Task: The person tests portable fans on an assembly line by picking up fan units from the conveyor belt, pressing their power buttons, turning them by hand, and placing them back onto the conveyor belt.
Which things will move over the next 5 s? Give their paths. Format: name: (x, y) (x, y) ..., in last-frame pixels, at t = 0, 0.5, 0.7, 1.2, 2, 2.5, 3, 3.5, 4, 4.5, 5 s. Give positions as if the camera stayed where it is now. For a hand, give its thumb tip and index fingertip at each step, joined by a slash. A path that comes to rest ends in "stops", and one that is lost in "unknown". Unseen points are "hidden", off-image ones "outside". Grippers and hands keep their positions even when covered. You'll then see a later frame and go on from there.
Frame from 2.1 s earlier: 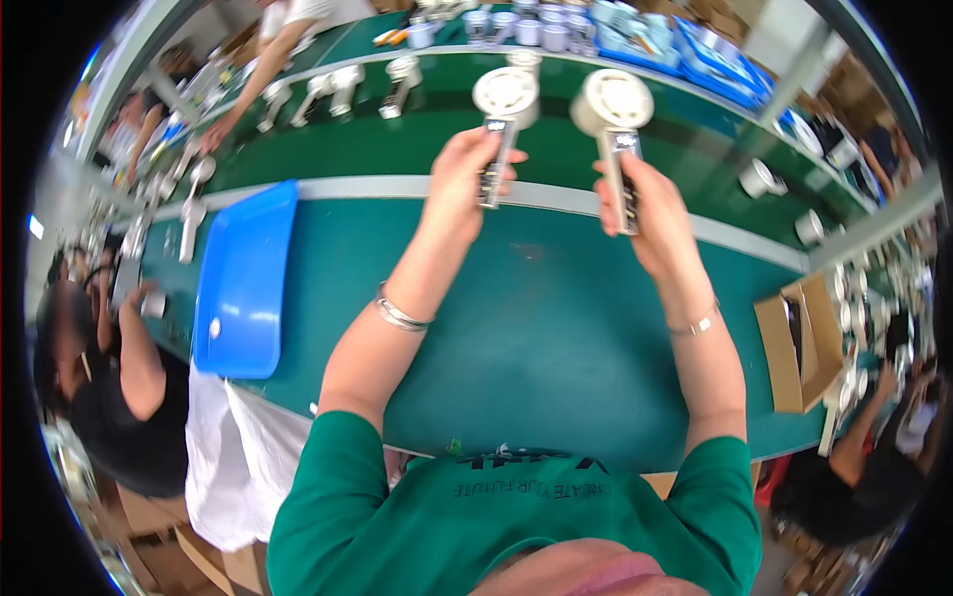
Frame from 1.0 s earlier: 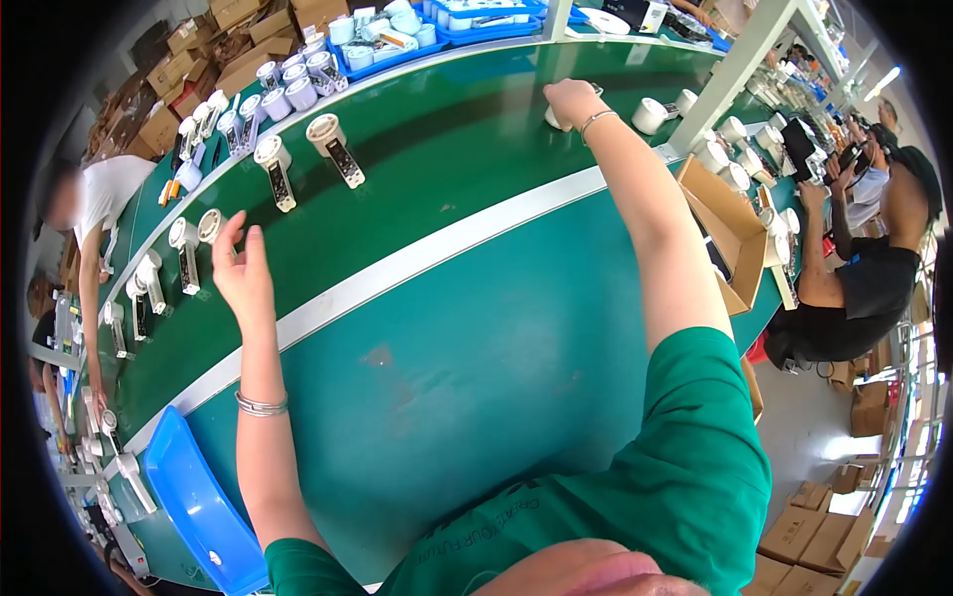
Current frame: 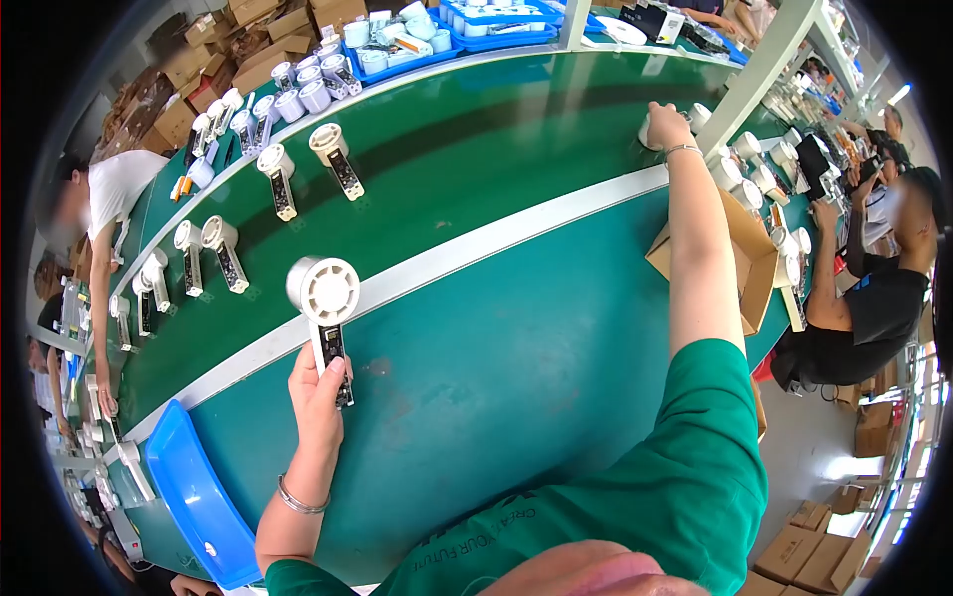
white handheld fan: (326, 305) (299, 378) (275, 445) (265, 511) (289, 402) (291, 415) stops
white handheld fan: (655, 131) (442, 367) (454, 404) (403, 341) (387, 326) (387, 330) (386, 333) stops
left hand: (340, 355)/(340, 333) (346, 369)/(357, 346) (330, 384)/(347, 368) (321, 360)/(343, 354) (331, 360)/(346, 355) (340, 362)/(346, 354) stops
right hand: (645, 131)/(654, 111) (457, 367)/(472, 312) (492, 398)/(470, 350) (439, 357)/(442, 336) (416, 337)/(415, 322) (415, 339)/(414, 323) unknown

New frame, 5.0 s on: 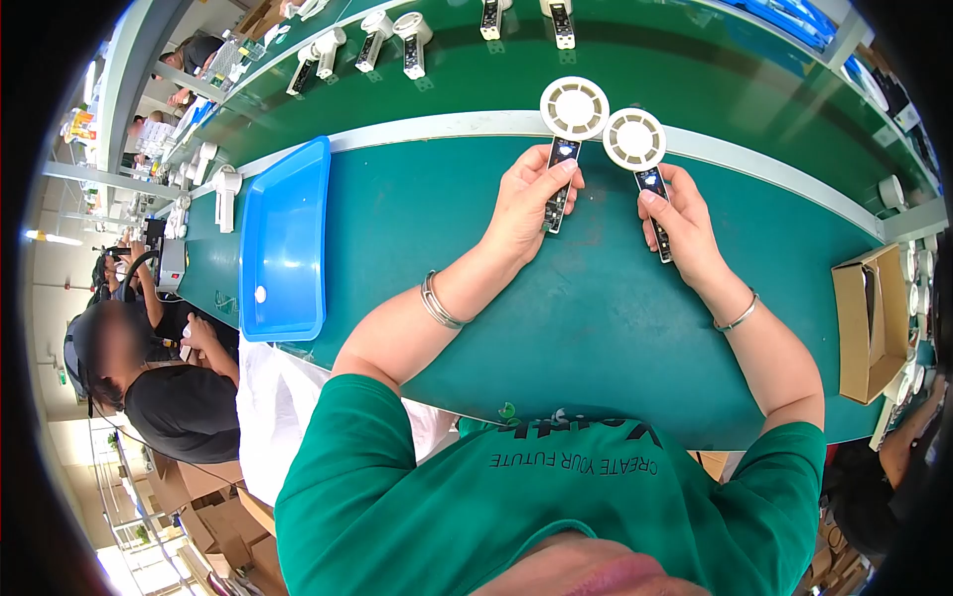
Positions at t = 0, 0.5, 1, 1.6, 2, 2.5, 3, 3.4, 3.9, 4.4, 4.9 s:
white handheld fan: (570, 130) (568, 128) (567, 128) (567, 129) (572, 130) (568, 128) (562, 123) (582, 144) (454, 126) (513, 268) (505, 283)
white handheld fan: (639, 156) (638, 156) (641, 155) (644, 154) (641, 155) (644, 154) (658, 150) (653, 150) (896, 174) (718, 298) (721, 286)

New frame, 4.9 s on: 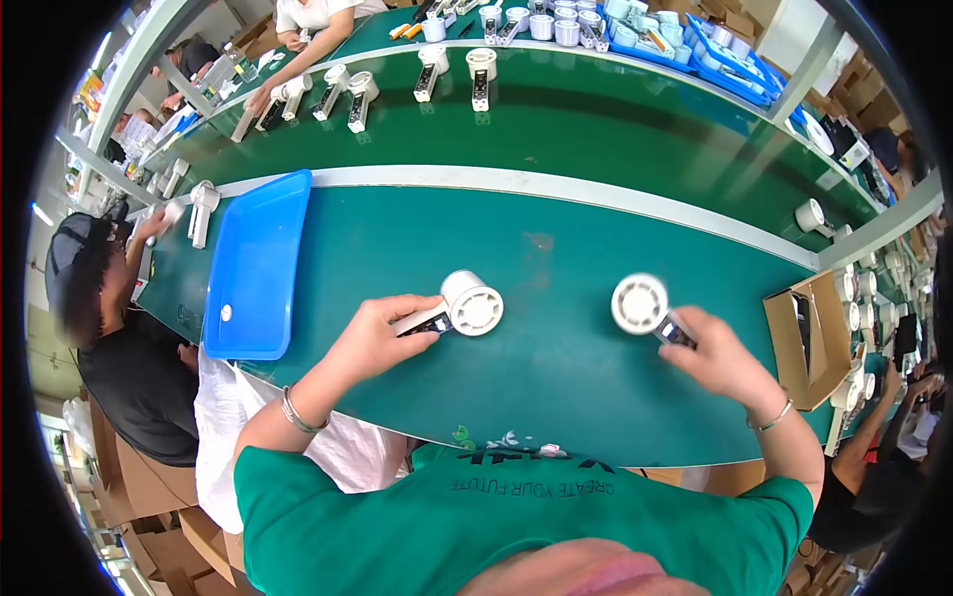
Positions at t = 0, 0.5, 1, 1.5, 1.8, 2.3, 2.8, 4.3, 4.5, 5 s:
white handheld fan: (462, 308) (421, 263) (143, 313) (241, 340) (533, 120) (529, 219) (291, 191) (526, 68) (533, 88) (507, 77)
white handheld fan: (648, 311) (715, 276) (908, 444) (878, 326) (755, 126) (674, 261) (855, 179) (698, 99) (682, 104) (594, 87)
left hand: (428, 333)/(433, 296) (386, 325)/(367, 274) (265, 276)/(217, 228) (366, 303)/(307, 231) (475, 210)/(445, 153) (499, 256)/(498, 220) (386, 223)/(293, 159) (514, 102)/(506, 85) (526, 118)/(522, 108) (509, 81)/(507, 86)
right hand: (674, 345)/(679, 319) (699, 345)/(710, 306) (891, 416)/(888, 304) (787, 253)/(802, 204) (723, 190)/(718, 174) (682, 316)/(695, 297) (801, 228)/(815, 183) (705, 137)/(684, 130) (679, 137)/(663, 131) (597, 92)/(591, 107)

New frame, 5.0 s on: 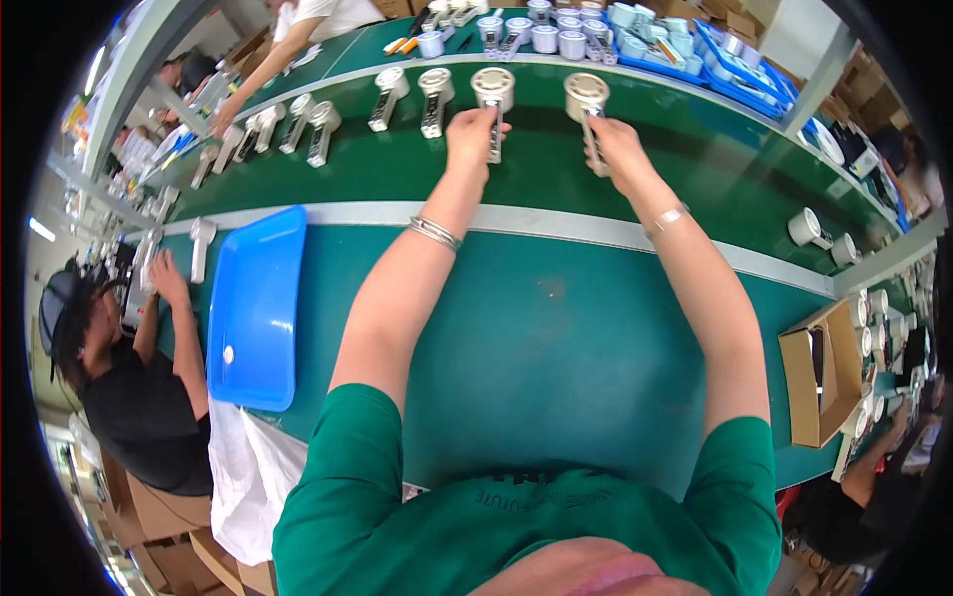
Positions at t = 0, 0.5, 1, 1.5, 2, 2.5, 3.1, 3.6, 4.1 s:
white handheld fan: (493, 101) (474, 108) (465, 110) stops
white handheld fan: (588, 107) (570, 103) stops
white handheld fan: (807, 228) (807, 228) (811, 233) (702, 238) (655, 255) (650, 264) (647, 264) (627, 215) (617, 209)
white handheld fan: (846, 250) (846, 250) (846, 250) (846, 250) (838, 249) (839, 250) (840, 251) (747, 253) (669, 342)
left hand: (494, 107)/(493, 111) (481, 113)/(466, 113) (547, 155)/(540, 137) (665, 274)/(658, 232) (631, 300)/(630, 268) (637, 303)/(631, 267) (638, 299)/(633, 268) (629, 248)/(629, 236) (608, 231)/(613, 235)
right hand: (591, 115)/(586, 132) (611, 123)/(621, 126) (793, 224)/(796, 208) (744, 199)/(726, 186) (846, 226)/(850, 222) (839, 249)/(847, 239) (838, 247)/(846, 232) (761, 271)/(751, 220) (682, 347)/(673, 293)

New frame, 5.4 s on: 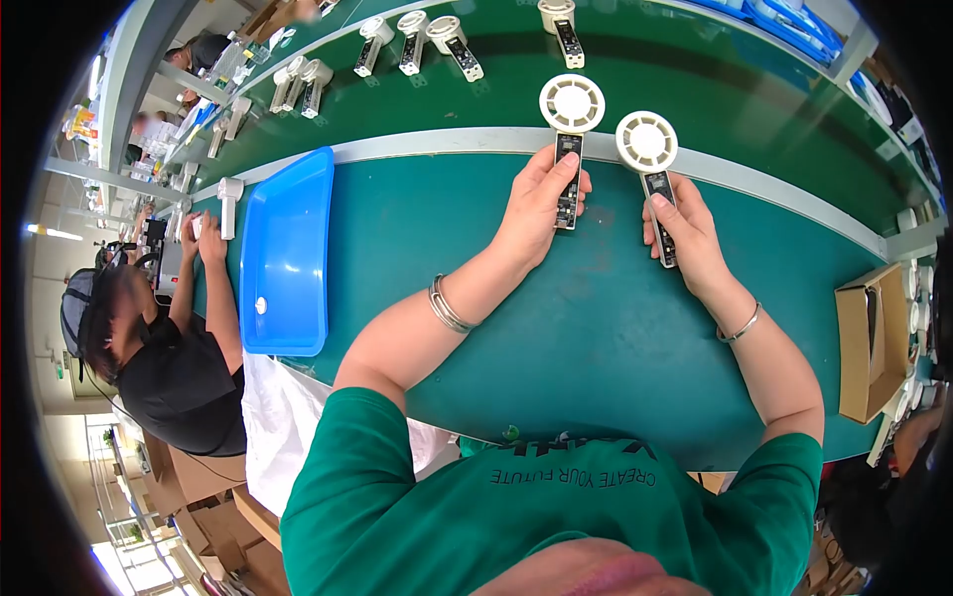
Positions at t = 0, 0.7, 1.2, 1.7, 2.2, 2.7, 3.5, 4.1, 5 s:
white handheld fan: (570, 124) (587, 134) (576, 132) stops

